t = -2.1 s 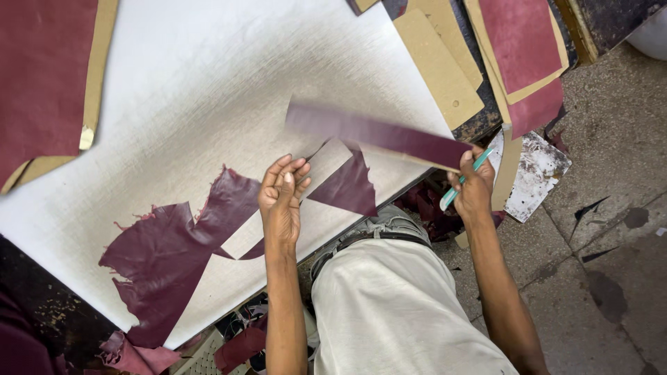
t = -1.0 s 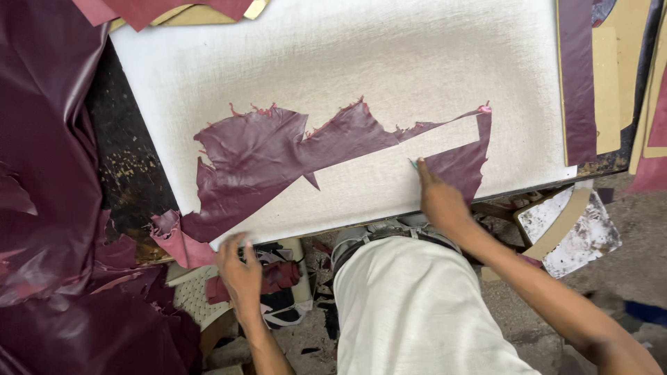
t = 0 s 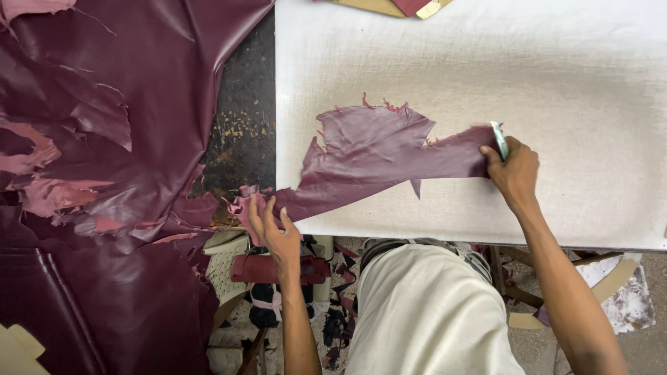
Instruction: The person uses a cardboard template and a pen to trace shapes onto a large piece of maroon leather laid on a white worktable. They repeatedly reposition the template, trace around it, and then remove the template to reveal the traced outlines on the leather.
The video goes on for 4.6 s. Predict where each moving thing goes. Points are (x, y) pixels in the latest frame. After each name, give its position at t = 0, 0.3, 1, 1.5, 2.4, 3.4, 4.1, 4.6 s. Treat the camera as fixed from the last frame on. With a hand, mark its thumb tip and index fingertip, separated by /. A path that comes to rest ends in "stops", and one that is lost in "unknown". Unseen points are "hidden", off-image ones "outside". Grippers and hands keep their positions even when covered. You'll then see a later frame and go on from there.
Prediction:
ragged maroon leather piece: (370, 156) (464, 167) (471, 170) (463, 170) (460, 174) (482, 161) (463, 170) (464, 173)
teal pen-like cutting knife: (500, 143) (603, 201) (608, 210) (602, 216) (606, 215) (430, 189) (491, 247) (488, 213)
left hand: (286, 209)/(273, 195) (361, 193)/(360, 177) (429, 187)/(415, 155) (468, 194)/(453, 161) (357, 211)/(345, 202) (370, 109)/(367, 106) (307, 197)/(294, 187) (317, 200)/(314, 190)
right hand: (485, 149)/(497, 158) (582, 196)/(588, 209) (584, 205)/(591, 222) (573, 214)/(585, 224) (574, 215)/(596, 223) (429, 192)/(430, 187) (476, 246)/(476, 248) (476, 211)/(487, 193)

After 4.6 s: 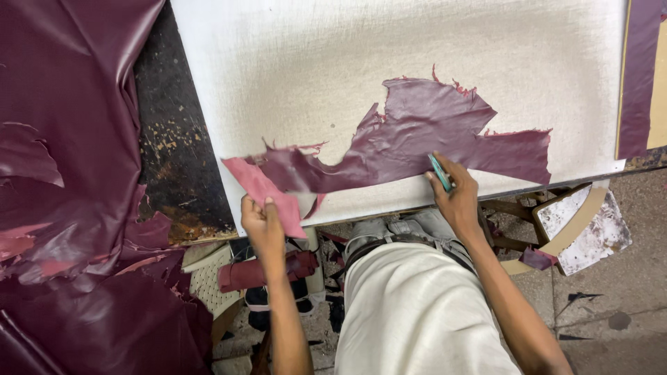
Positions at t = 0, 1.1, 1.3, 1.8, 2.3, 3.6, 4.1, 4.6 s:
ragged maroon leather piece: (412, 139) (402, 142) (399, 138) (381, 132) stops
teal pen-like cutting knife: (440, 173) (429, 156) (430, 155) (586, 145) outside outside (444, 173) (481, 157)
curved cardboard template: outside outside outside outside outside outside (409, 151) (403, 150)
left hand: (270, 194)/(265, 185) (240, 217)/(229, 217) (300, 185)/(275, 172) (377, 170)/(357, 144) (365, 168)/(342, 145) (341, 179)/(317, 160) (343, 196)/(329, 168) (337, 195)/(329, 179)
right hand: (427, 173)/(436, 153) (416, 157)/(423, 133) (417, 151)/(422, 128) (573, 140)/(576, 131) (635, 95)/outside outside (443, 175)/(438, 160) (464, 157)/(471, 148)

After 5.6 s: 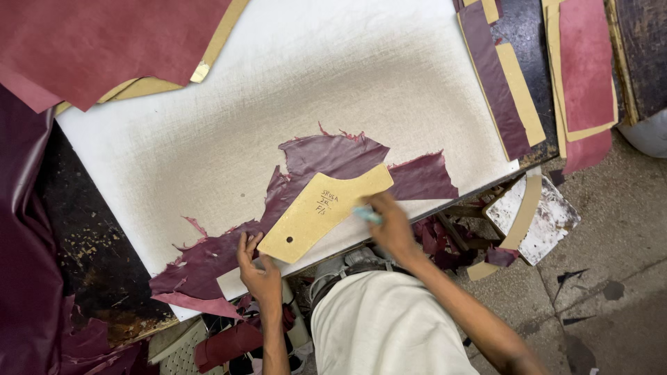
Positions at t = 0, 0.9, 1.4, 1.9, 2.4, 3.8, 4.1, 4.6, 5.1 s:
teal pen-like cutting knife: (367, 216) (415, 201) (414, 195) (417, 200) (419, 202) (403, 176) (414, 218) (421, 187) (400, 177)
curved cardboard template: (323, 208) (331, 204) (335, 196) (336, 196) (339, 196) (336, 196) (336, 199) (337, 193) (340, 190)
left hand: (266, 250)/(245, 230) (289, 251)/(266, 228) (294, 242)/(267, 220) (293, 238)/(271, 215) (297, 240)/(275, 215) (385, 228)/(397, 187) (398, 232)/(398, 187) (359, 231)/(338, 200) (360, 233)/(334, 209)
right hand: (366, 217)/(362, 198) (396, 201)/(402, 194) (399, 194)/(403, 191) (400, 197)/(405, 200) (401, 199)/(405, 190) (400, 196)/(414, 173) (417, 234)/(421, 214) (445, 199)/(430, 181) (306, 211)/(276, 194)

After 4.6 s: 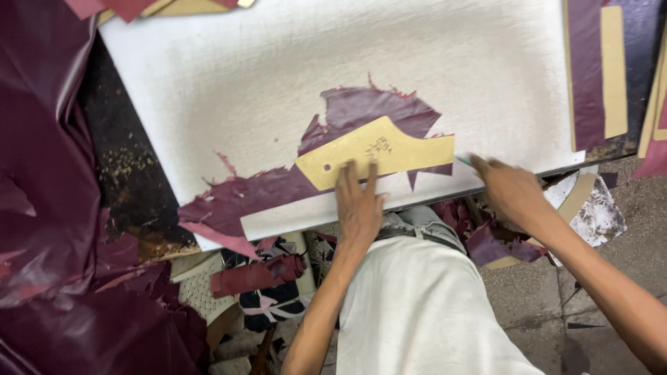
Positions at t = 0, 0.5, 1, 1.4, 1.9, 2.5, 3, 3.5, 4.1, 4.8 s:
teal pen-like cutting knife: (466, 162) (446, 148) (425, 133) (408, 121) (405, 141) (472, 129) (445, 181) (314, 179) (348, 202) (412, 177)
curved cardboard template: (375, 153) (379, 150) (361, 157) (370, 153) (371, 153) (375, 152) (371, 153) (379, 149) (373, 153) (379, 150)
frayed maroon leather offcut: hidden hidden hidden (368, 108) (368, 108) (368, 108) (409, 149) hidden hidden hidden
left hand: (389, 197)/(374, 161) (390, 199)/(367, 170) (388, 192)/(369, 157) (379, 180)/(369, 143) (372, 182)/(364, 148) (370, 178)/(360, 142) (370, 179)/(350, 144) (357, 151)/(340, 133) (363, 155)/(352, 138) (358, 140)/(346, 136)
right hand: (491, 180)/(477, 158) (338, 167)/(310, 144) (382, 146)/(346, 128) (433, 137)/(413, 110) (421, 170)/(411, 130) (497, 144)/(474, 116) (466, 191)/(469, 185) (320, 189)/(315, 167) (358, 230)/(356, 198) (378, 192)/(361, 180)

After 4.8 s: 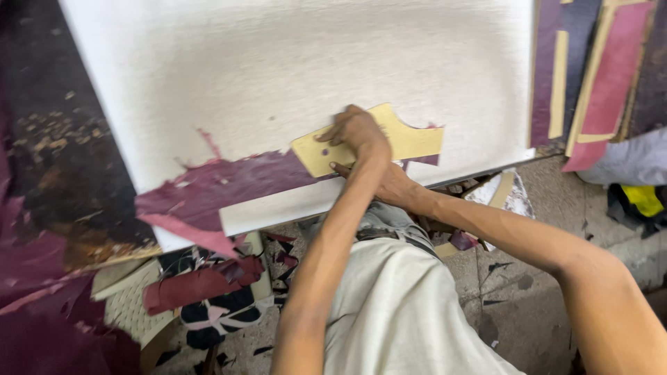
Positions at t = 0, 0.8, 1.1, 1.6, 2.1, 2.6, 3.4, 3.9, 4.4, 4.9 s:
ragged maroon leather piece: (214, 187) (214, 187) (214, 187) (214, 187) (214, 187) (214, 187) (220, 180) (201, 190) (344, 134) (348, 144)
teal pen-like cutting knife: (395, 168) (464, 142) (473, 140) (466, 152) (506, 149) (530, 117) (333, 139) (282, 155) (437, 181) (395, 162)
curved cardboard template: (375, 138) (371, 144) (434, 177) (486, 185) (477, 186) (515, 143) (521, 123) stops
curved leather cutout: hidden hidden (368, 156) (428, 140) (445, 149) (502, 105) (527, 84) stops
left hand: (344, 128)/(331, 123) (345, 163)/(337, 136) (373, 180)/(378, 174) (431, 171)/(432, 168) (440, 167)/(441, 166) (357, 150)/(351, 139) (235, 199)/(207, 180) (191, 228)/(160, 237) (288, 149)/(275, 124) (309, 168)/(302, 169)
right hand: (359, 182)/(344, 169) (471, 154)/(460, 136) (472, 143)/(462, 137) (463, 168)/(457, 157) (490, 167)/(490, 153) (513, 126)/(509, 121) (322, 157)/(332, 142) (275, 163)/(284, 156) (422, 177)/(428, 191) (389, 162)/(390, 154)

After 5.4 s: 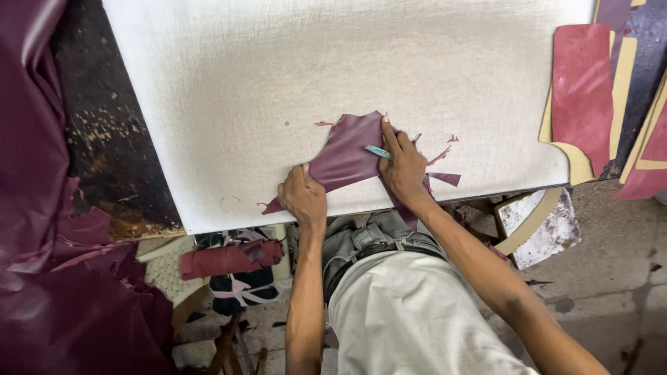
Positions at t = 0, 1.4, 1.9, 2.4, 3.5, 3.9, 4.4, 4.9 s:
ragged maroon leather piece: (352, 151) (354, 162) (363, 212) (396, 142) (389, 141) (389, 141) (384, 149) (386, 155)
teal pen-like cutting knife: (378, 152) (371, 118) (403, 208) (536, 43) outside outside (444, 75) (390, 144)
small rectangular cardboard template: outside outside outside outside outside outside (410, 96) (392, 136)
left hand: (307, 164)/(310, 170) (312, 184)/(316, 189) (312, 215)/(311, 218) (343, 164)/(329, 141) (381, 159)/(364, 132) (335, 161)/(321, 138) (333, 146)/(317, 144) (343, 138)/(336, 143)
right hand: (388, 145)/(385, 118) (381, 124)/(378, 119) (400, 196)/(401, 194) (528, 44)/(546, 19) outside outside (447, 78)/(445, 65) (384, 155)/(380, 122)

